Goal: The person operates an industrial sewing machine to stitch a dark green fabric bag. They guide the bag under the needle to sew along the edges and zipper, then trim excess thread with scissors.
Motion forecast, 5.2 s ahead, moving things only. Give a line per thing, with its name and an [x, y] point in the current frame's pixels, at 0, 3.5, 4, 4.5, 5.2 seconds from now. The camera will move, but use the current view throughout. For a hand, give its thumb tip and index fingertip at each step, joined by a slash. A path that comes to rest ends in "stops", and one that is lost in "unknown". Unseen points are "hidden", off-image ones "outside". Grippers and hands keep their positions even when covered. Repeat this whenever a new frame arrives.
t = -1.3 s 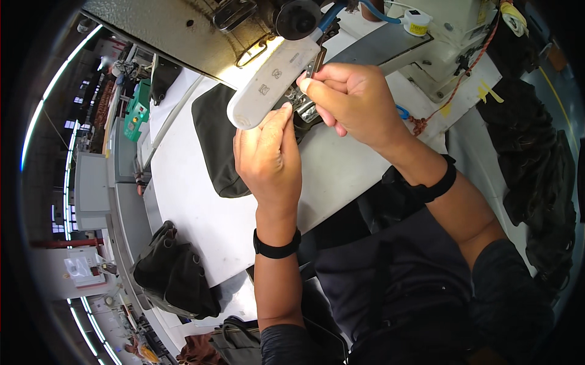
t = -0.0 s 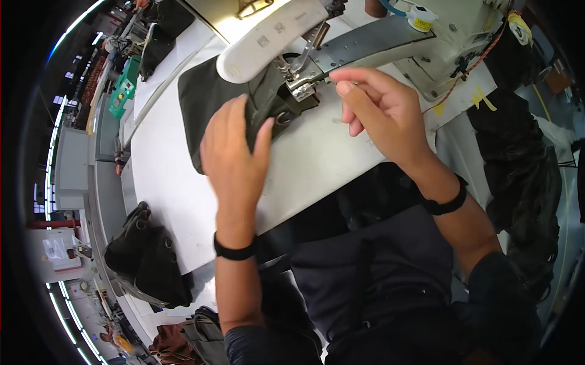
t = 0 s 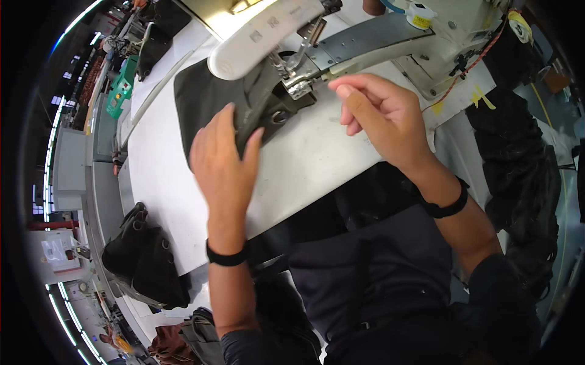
dark green fabric bag: [230, 102] [296, 187] [296, 191] [296, 182] [300, 190]
left hand: [250, 131]/[233, 107] [259, 84]/[265, 85] [254, 98]/[258, 92] [264, 88]/[272, 98] [278, 115]/[277, 105]

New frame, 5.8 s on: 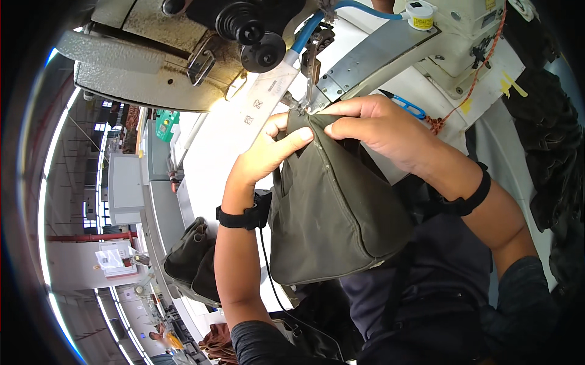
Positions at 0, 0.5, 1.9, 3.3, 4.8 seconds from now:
dark green fabric bag: [334, 203] [333, 198] [327, 191] [266, 151] [259, 150]
left hand: [311, 134]/[313, 128] [301, 124]/[297, 126] [310, 125]/[293, 79] [327, 174]/[301, 129] [337, 157]/[299, 116]
right hand: [330, 130]/[311, 130] [330, 124]/[336, 121] [324, 100]/[322, 86] [314, 143]/[326, 149] [330, 114]/[322, 130]

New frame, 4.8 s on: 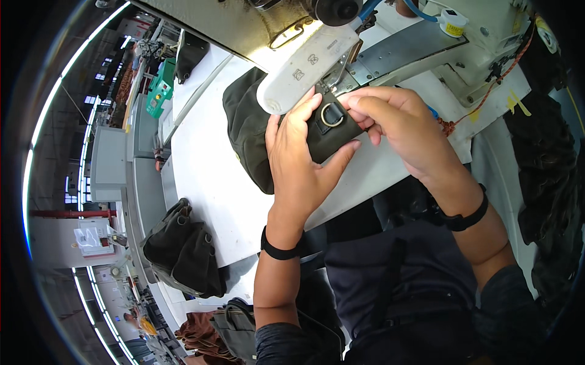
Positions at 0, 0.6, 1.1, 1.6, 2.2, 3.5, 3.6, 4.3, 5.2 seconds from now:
dark green fabric bag: [270, 128] [268, 134] [281, 124] [275, 130] [274, 129] [283, 120] [282, 120] [267, 115] [269, 107]
left hand: [349, 146]/[318, 96] [335, 115]/[314, 102] [322, 115]/[313, 111] [329, 111]/[320, 115] [326, 115]/[312, 110] [316, 150]/[324, 114] [316, 148]/[322, 113] [320, 143]/[326, 101] [319, 132]/[330, 101]
right hand: [355, 99]/[342, 114] [352, 122]/[342, 118] [346, 134]/[345, 131] [350, 128]/[346, 127] [350, 128]/[344, 129] [346, 118]/[352, 139] [344, 117]/[351, 138] [349, 88]/[365, 111] [343, 80]/[352, 73]

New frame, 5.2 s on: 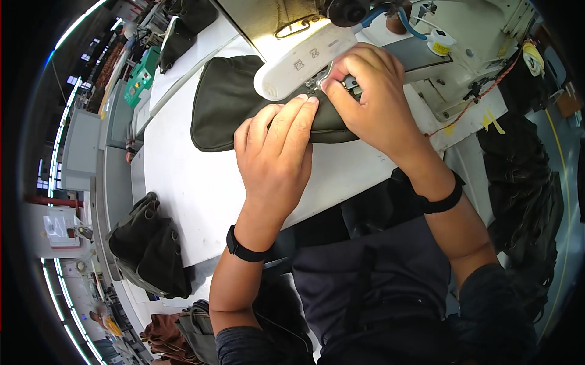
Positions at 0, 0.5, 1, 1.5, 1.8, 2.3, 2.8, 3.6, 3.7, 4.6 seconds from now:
dark green fabric bag: [251, 102] [248, 103] [251, 103] [254, 98] [254, 96] [252, 101] [310, 91] [301, 85] [299, 84] [297, 89]
right hand: [328, 84]/[338, 78] [325, 82]/[335, 82] [327, 82]/[335, 82] [330, 84]/[336, 81] [328, 82]/[335, 80] [327, 78]/[334, 77] [330, 109]/[333, 106] [320, 77]/[333, 79] [324, 76]/[331, 77] [325, 104]/[314, 116]

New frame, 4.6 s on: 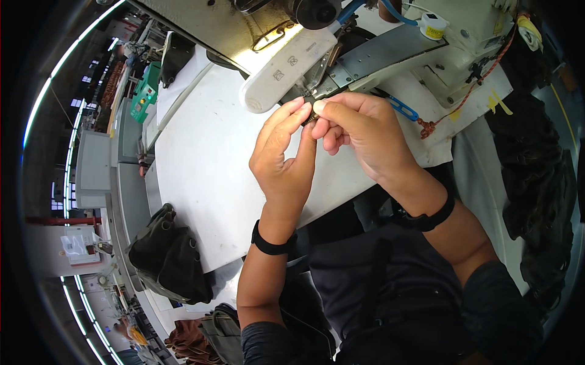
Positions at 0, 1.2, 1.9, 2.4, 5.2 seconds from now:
dark green fabric bag: [294, 91] [298, 82] [300, 78] [301, 74] [298, 79]
left hand: [308, 123]/[306, 106] [298, 112]/[299, 102] [293, 108]/[296, 98] [292, 107]/[294, 97] [294, 103]/[297, 93]
right hand: [323, 102]/[314, 116] [340, 84]/[324, 75] [314, 78]/[318, 99] [314, 76]/[320, 98] unknown

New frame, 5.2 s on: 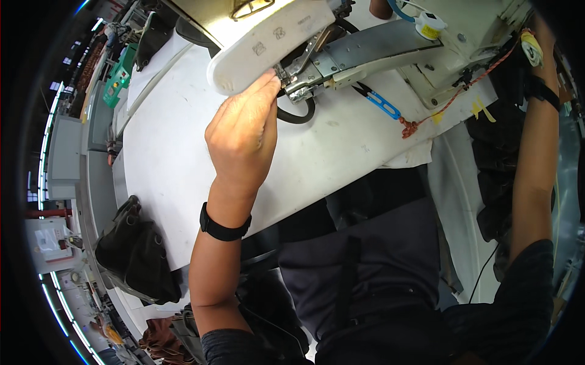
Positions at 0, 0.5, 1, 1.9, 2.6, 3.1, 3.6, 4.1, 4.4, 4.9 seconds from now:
dark green fabric bag: [279, 66] [285, 61] [239, 52] [251, 73] [205, 132] [204, 142] [287, 206] [291, 201] [288, 197] [275, 181]
left hand: [271, 92]/[276, 81] [275, 88]/[278, 80] [282, 86]/[286, 77] [218, 74]/[227, 48] [185, 159]/[177, 150] [155, 103]/[143, 92] [226, 102]/[228, 99] [270, 91]/[275, 87] [267, 86]/[275, 79] [252, 67]/[261, 57]

